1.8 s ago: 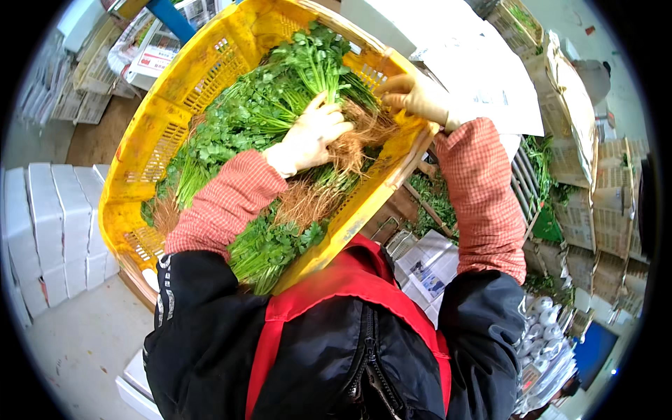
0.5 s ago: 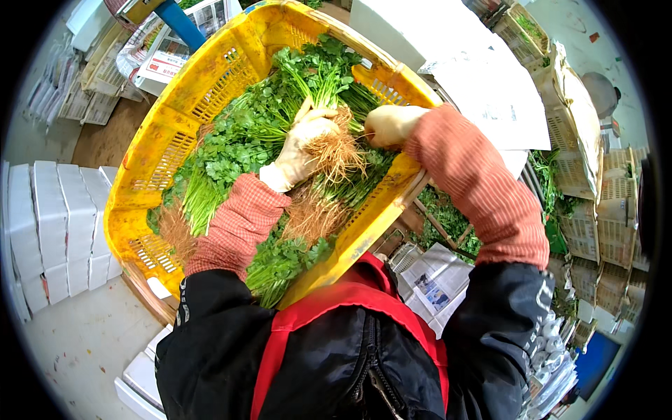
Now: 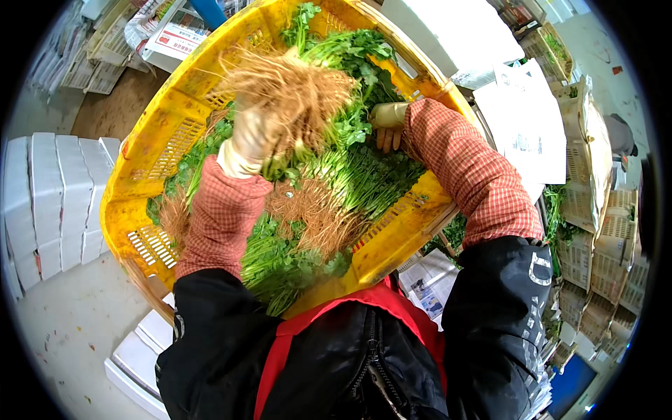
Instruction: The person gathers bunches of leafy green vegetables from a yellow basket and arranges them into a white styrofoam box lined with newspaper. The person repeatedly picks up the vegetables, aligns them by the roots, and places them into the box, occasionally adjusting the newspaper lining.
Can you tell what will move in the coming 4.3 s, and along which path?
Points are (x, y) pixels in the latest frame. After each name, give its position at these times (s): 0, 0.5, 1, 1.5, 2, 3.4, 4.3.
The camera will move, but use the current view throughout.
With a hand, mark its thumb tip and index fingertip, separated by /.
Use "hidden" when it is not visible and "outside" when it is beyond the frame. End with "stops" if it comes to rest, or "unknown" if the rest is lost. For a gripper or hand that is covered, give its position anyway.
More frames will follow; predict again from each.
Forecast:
bunch of leafy greens with roots: (299, 97) (87, 116) (516, 217) (520, 312) (568, 252) (527, 222) (522, 224)
left hand: (297, 98)/(304, 76) (40, 124)/(57, 86) (530, 223)/(520, 188) (551, 302)/(541, 301) (585, 234)/(585, 219) (495, 234)/(495, 238) (499, 232)/(500, 238)
right hand: (368, 133)/(369, 142) (366, 133)/(371, 132) (538, 295)/(583, 285) (516, 319)/(531, 298) (546, 304)/(547, 296) (518, 230)/(520, 222) (512, 243)/(512, 240)

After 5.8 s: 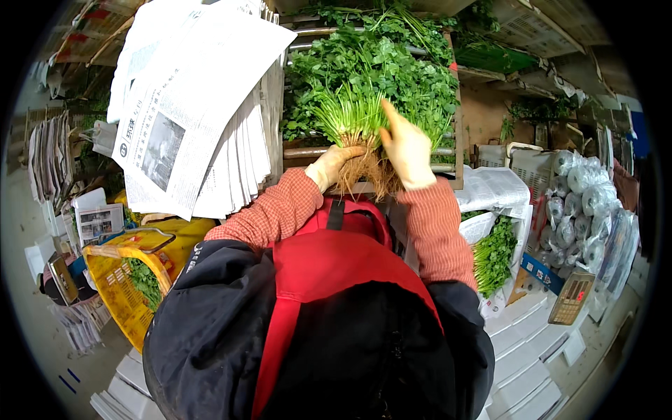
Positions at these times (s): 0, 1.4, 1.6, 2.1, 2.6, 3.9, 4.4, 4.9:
bunch of leafy greens with roots: (368, 107) (377, 109) (376, 107) (376, 109) (378, 105) (379, 105) (380, 102) (391, 100)
left hand: (362, 149)/(369, 147) (370, 149)/(373, 145) (373, 153)/(378, 153) (370, 151)/(367, 145) (385, 151)/(386, 150) (382, 147)/(387, 152) (395, 149)/(400, 151) (399, 146)/(403, 149)
right hand: (381, 131)/(382, 122) (390, 147)/(401, 147) (387, 138)/(395, 137) (402, 165)/(404, 163) (390, 166)/(397, 159) (420, 161)/(413, 163) (414, 154)/(412, 150) (397, 159)/(408, 156)

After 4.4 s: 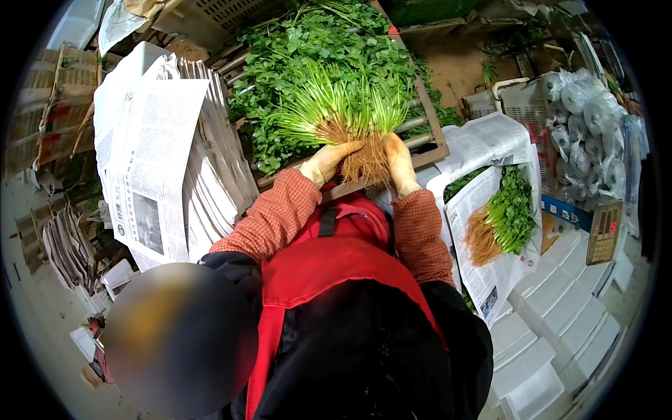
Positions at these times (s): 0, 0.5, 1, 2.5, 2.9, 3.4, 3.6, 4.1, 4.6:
bunch of leafy greens with roots: (331, 99) (339, 93) (359, 25) (343, 120) (342, 121) (344, 113) (342, 116) (345, 125) (346, 121)
left hand: (361, 141)/(368, 139) (366, 135)/(371, 135) (360, 7)/(360, 18) (364, 174)/(367, 176) (368, 172)/(370, 169) (358, 186)/(361, 177) (354, 191)/(361, 168) (297, 150)/(316, 147) (308, 132)/(313, 136)
right hand: (384, 137)/(384, 132) (366, 149)/(379, 141) (376, 175)/(375, 158) (427, 66)/(424, 58) (435, 138)/(433, 136) (311, 165)/(314, 163) (327, 148)/(329, 143) (403, 120)/(402, 124) (390, 133)/(393, 133)

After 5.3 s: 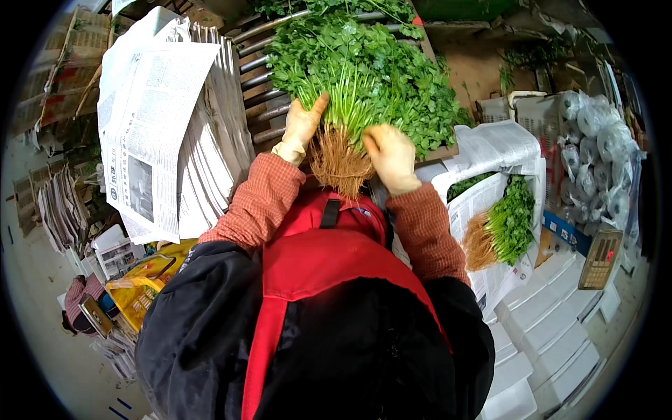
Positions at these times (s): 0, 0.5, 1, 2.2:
bunch of leafy greens with roots: (357, 103) (363, 106) (369, 101) (505, 218)
left hand: (329, 96)/(304, 99) (326, 86)/(322, 89) (338, 94)/(319, 80) (504, 210)/(508, 179)
right hand: (366, 144)/(367, 135) (459, 153)/(448, 146) (410, 127)/(424, 129) (496, 219)/(501, 229)

